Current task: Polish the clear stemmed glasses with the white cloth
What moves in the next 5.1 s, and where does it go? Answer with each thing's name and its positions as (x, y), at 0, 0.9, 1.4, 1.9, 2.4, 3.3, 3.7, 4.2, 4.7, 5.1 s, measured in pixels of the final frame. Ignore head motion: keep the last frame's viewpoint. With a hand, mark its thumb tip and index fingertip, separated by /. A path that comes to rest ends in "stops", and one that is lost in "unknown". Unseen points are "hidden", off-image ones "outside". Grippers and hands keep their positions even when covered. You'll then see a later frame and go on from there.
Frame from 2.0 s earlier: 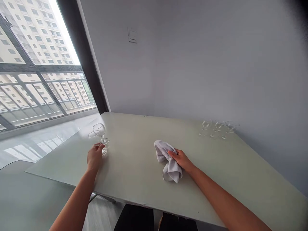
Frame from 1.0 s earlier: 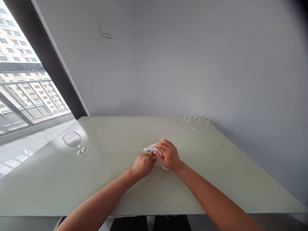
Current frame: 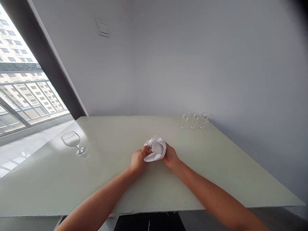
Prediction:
white cloth: (158, 153) (150, 160) (171, 133) (168, 133) (158, 149) (156, 154) (156, 160) (156, 156) (155, 157) (153, 151)
clear stemmed glass: (152, 151) (150, 142) (153, 142) (145, 137) (146, 137) (149, 142) (145, 151) (148, 144) (147, 141) (149, 139)
left hand: (149, 153)/(149, 152) (144, 149)/(144, 141) (147, 149)/(149, 143) (144, 144)/(142, 139) (143, 144)/(140, 136) (147, 148)/(146, 143) (144, 151)/(140, 159) (143, 146)/(143, 146) (143, 146)/(142, 144) (143, 142)/(144, 138)

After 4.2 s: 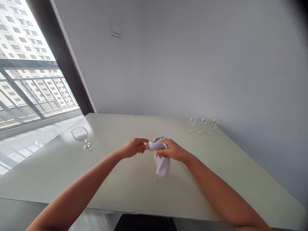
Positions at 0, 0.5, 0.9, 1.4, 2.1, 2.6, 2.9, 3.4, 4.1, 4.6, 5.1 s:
white cloth: (161, 158) (159, 159) (158, 152) (158, 147) (157, 140) (157, 143) (151, 149) (153, 157) (145, 150) (144, 146) (150, 156)
clear stemmed glass: (153, 145) (153, 142) (155, 141) (149, 151) (156, 149) (152, 145) (149, 139) (146, 139) (134, 138) (133, 138) (132, 135)
left hand: (147, 147)/(148, 147) (148, 146)/(147, 144) (148, 143)/(150, 138) (144, 149)/(145, 159) (158, 152)/(155, 161) (151, 146)/(152, 149) (151, 147)/(145, 151) (152, 149)/(147, 138) (141, 139)/(134, 133) (140, 140)/(135, 138) (139, 138)/(135, 134)
right hand: (158, 153)/(158, 152) (157, 148)/(157, 148) (159, 141)/(156, 141) unknown

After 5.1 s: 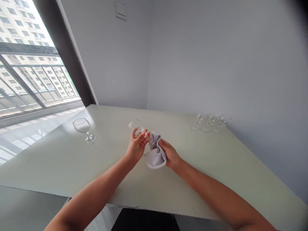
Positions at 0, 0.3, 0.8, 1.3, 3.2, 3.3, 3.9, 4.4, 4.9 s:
white cloth: (155, 153) (156, 160) (153, 169) (153, 169) (153, 169) (153, 169) (164, 157) (171, 154) (163, 168)
clear stemmed glass: (138, 130) (145, 135) (144, 135) (182, 121) (187, 120) stops
clear stemmed glass: (84, 129) (84, 129) (84, 129) (84, 129) (83, 130) (94, 130) (149, 131) (160, 139) (161, 147)
left hand: (145, 133)/(139, 129) (153, 142)/(141, 129) (151, 141)/(140, 129) (156, 149)/(155, 137) (95, 131)/(89, 129) unknown
right hand: (158, 140)/(154, 140) (154, 146)/(151, 148) (154, 146)/(154, 142) (177, 127)/(176, 130) (165, 147)/(163, 146) (164, 152)/(160, 150) (170, 143)/(167, 149) (175, 143)/(173, 136) (162, 163)/(157, 147)

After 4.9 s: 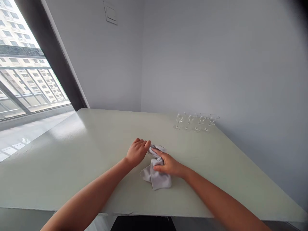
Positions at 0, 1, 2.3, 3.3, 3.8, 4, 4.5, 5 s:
white cloth: (157, 171) (163, 160) (161, 159) (161, 157) (164, 156) (165, 150) (175, 134) (166, 144)
clear stemmed glass: (154, 149) (158, 145) (157, 146) (157, 145) (155, 152) (156, 151) (153, 144) (161, 154)
left hand: (145, 147)/(149, 147) (150, 147)/(154, 143) (151, 147)/(152, 143) (149, 146)/(154, 142) (151, 155)/(145, 159) (152, 155)/(147, 159) (149, 148)/(145, 152) (158, 157)/(155, 157)
right hand: (155, 165)/(151, 149) (161, 152)/(160, 148) (161, 155)/(158, 148) (160, 153)/(158, 148) (166, 159)/(155, 156) (169, 155)/(158, 152) (175, 144)/(167, 138) (165, 147)/(160, 149)

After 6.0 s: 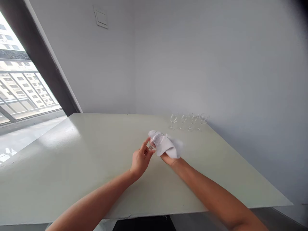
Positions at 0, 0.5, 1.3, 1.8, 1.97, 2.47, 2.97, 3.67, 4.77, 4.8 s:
white cloth: (165, 144) (146, 132) (145, 144) (145, 150) (144, 150) (143, 146) (141, 148) (152, 161) (200, 148) (195, 149)
clear stemmed glass: (154, 144) (140, 139) (150, 134) (138, 137) (137, 137) (129, 135) (129, 134) (119, 131) (129, 133) (129, 134)
left hand: (152, 150)/(149, 139) (143, 146)/(142, 131) (145, 143)/(144, 135) (143, 141)/(141, 134) (142, 140)/(138, 134) (133, 135)/(129, 135) (134, 134)/(133, 134) (127, 133)/(117, 128) (135, 136)/(125, 129) (135, 136)/(125, 129)
right hand: (167, 134)/(157, 135) (144, 141)/(138, 131) (146, 140)/(146, 139) (145, 147)/(140, 147) (146, 148)/(142, 147) (146, 147)/(144, 141) (143, 146)/(143, 142) (148, 153)/(145, 153) (202, 150)/(201, 147) (197, 150)/(196, 148)

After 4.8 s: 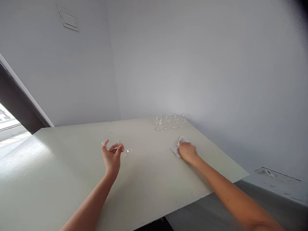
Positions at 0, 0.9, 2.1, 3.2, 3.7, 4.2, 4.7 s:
white cloth: (180, 147) (139, 172) (147, 154) (144, 147) (136, 163) (133, 143) (66, 147)
clear stemmed glass: (115, 145) (148, 124) (151, 125) stops
left hand: (122, 146)/(110, 141) (151, 127)/(145, 119) (139, 138)/(146, 143) (124, 137)/(127, 136) (128, 156)/(128, 147) (141, 150)/(138, 141) (80, 144)/(72, 142)
right hand: (181, 148)/(181, 146) (138, 172)/(135, 165) (151, 147)/(145, 146) (157, 147)/(160, 146) (146, 165)/(143, 165) (148, 157)/(146, 159) (148, 160)/(147, 163)

